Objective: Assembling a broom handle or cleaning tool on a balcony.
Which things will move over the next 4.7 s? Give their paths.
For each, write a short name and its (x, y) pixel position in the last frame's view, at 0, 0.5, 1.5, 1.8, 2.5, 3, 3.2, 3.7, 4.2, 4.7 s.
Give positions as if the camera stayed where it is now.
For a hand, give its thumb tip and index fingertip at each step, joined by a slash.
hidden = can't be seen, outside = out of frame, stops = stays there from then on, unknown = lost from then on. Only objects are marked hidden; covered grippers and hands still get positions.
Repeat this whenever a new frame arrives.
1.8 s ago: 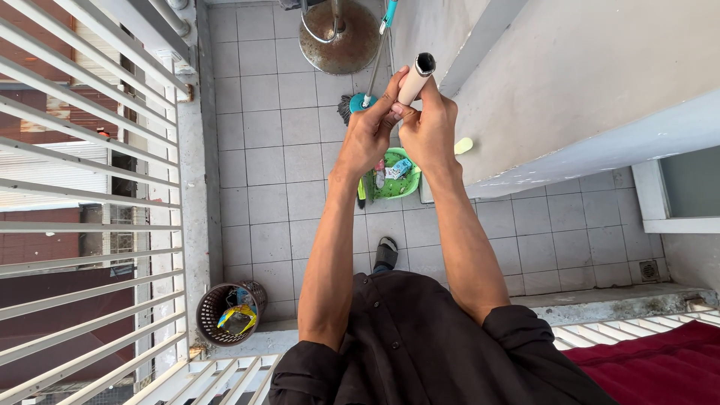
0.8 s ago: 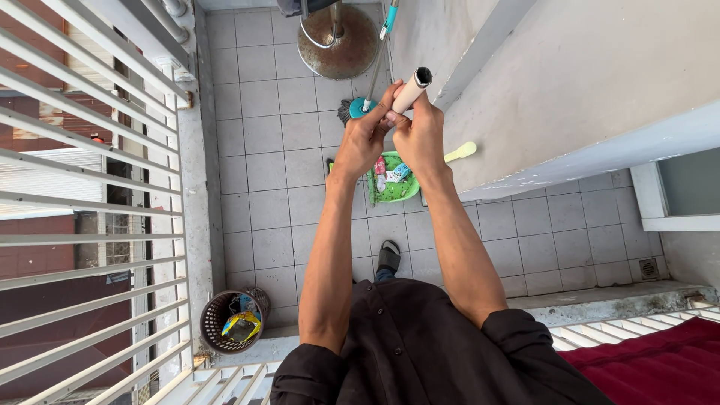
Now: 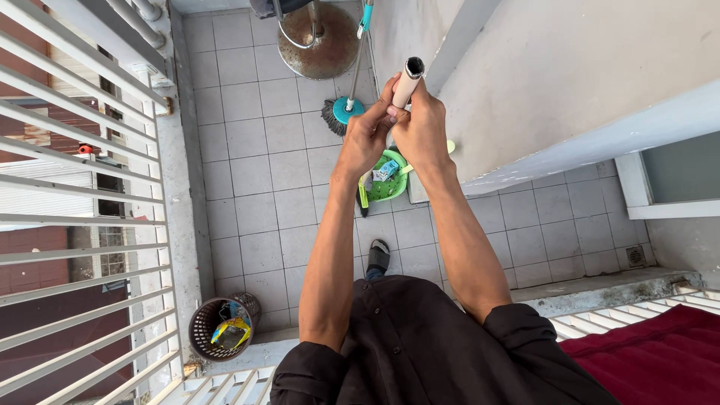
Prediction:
broom with cream handle and green head: (399, 101) (418, 106) (368, 95) (354, 97) (372, 92) (393, 88) (396, 89) (390, 85) (368, 83) (359, 74)
left hand: (398, 114)/(396, 76) (416, 118)/(415, 80) (361, 109)/(363, 67) (344, 112)/(348, 72) (367, 104)/(367, 66) (391, 102)/(390, 61) (396, 100)/(394, 63) (386, 101)/(384, 54) (363, 103)/(363, 67) (353, 99)/(352, 60)
right hand: (396, 106)/(399, 83) (414, 109)/(419, 83) (360, 101)/(365, 81) (347, 102)/(351, 84) (367, 97)/(370, 77) (388, 93)/(392, 72) (391, 93)/(396, 71) (385, 91)/(389, 69) (359, 92)/(357, 66) (354, 85)/(350, 34)

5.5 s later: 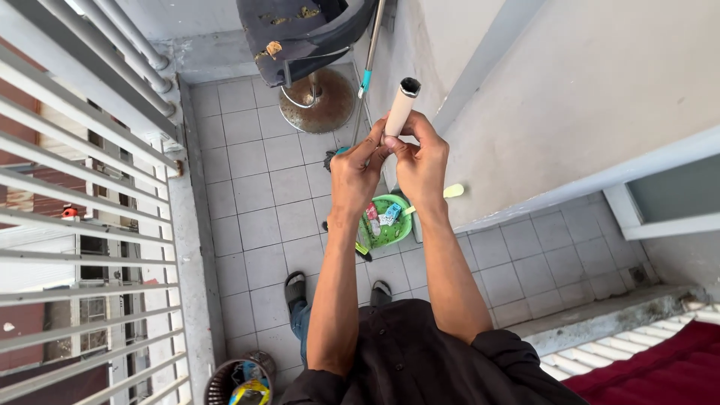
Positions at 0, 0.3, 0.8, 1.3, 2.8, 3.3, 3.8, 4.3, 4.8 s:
broom with cream handle and green head: (393, 130) (354, 160) (320, 165) (332, 150) (298, 76) (310, 68) (310, 23) outside outside
left hand: (390, 149)/(382, 114) (361, 148)/(359, 116) (339, 152)/(345, 124) (348, 139)/(356, 113) (329, 79)/(340, 48) (333, 70)/(347, 42) (336, 31)/(349, 6) outside outside
right hand: (389, 137)/(391, 114) (364, 138)/(367, 117) (342, 144)/(344, 121) (353, 131)/(355, 105) (332, 72)/(342, 41) (344, 69)/(354, 45) (340, 24)/(351, 3) outside outside

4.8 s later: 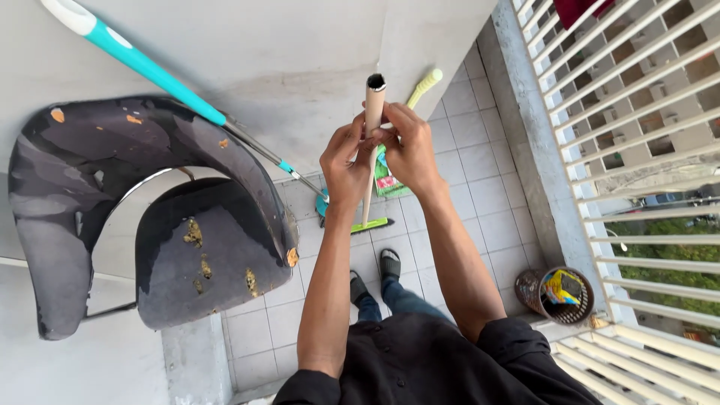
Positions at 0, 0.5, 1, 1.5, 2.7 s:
broom with cream handle and green head: (372, 161) (358, 133) (344, 106) (327, 74) (319, 63)
left hand: (376, 137)/(365, 112) (358, 115)/(353, 88) (344, 88)/(339, 59) (328, 62)/(321, 31) (309, 47)/(297, 21)
right hand: (385, 130)/(370, 106) (368, 105)/(356, 81) (349, 78)/(341, 48) (329, 46)/(322, 13) (319, 37)/outside

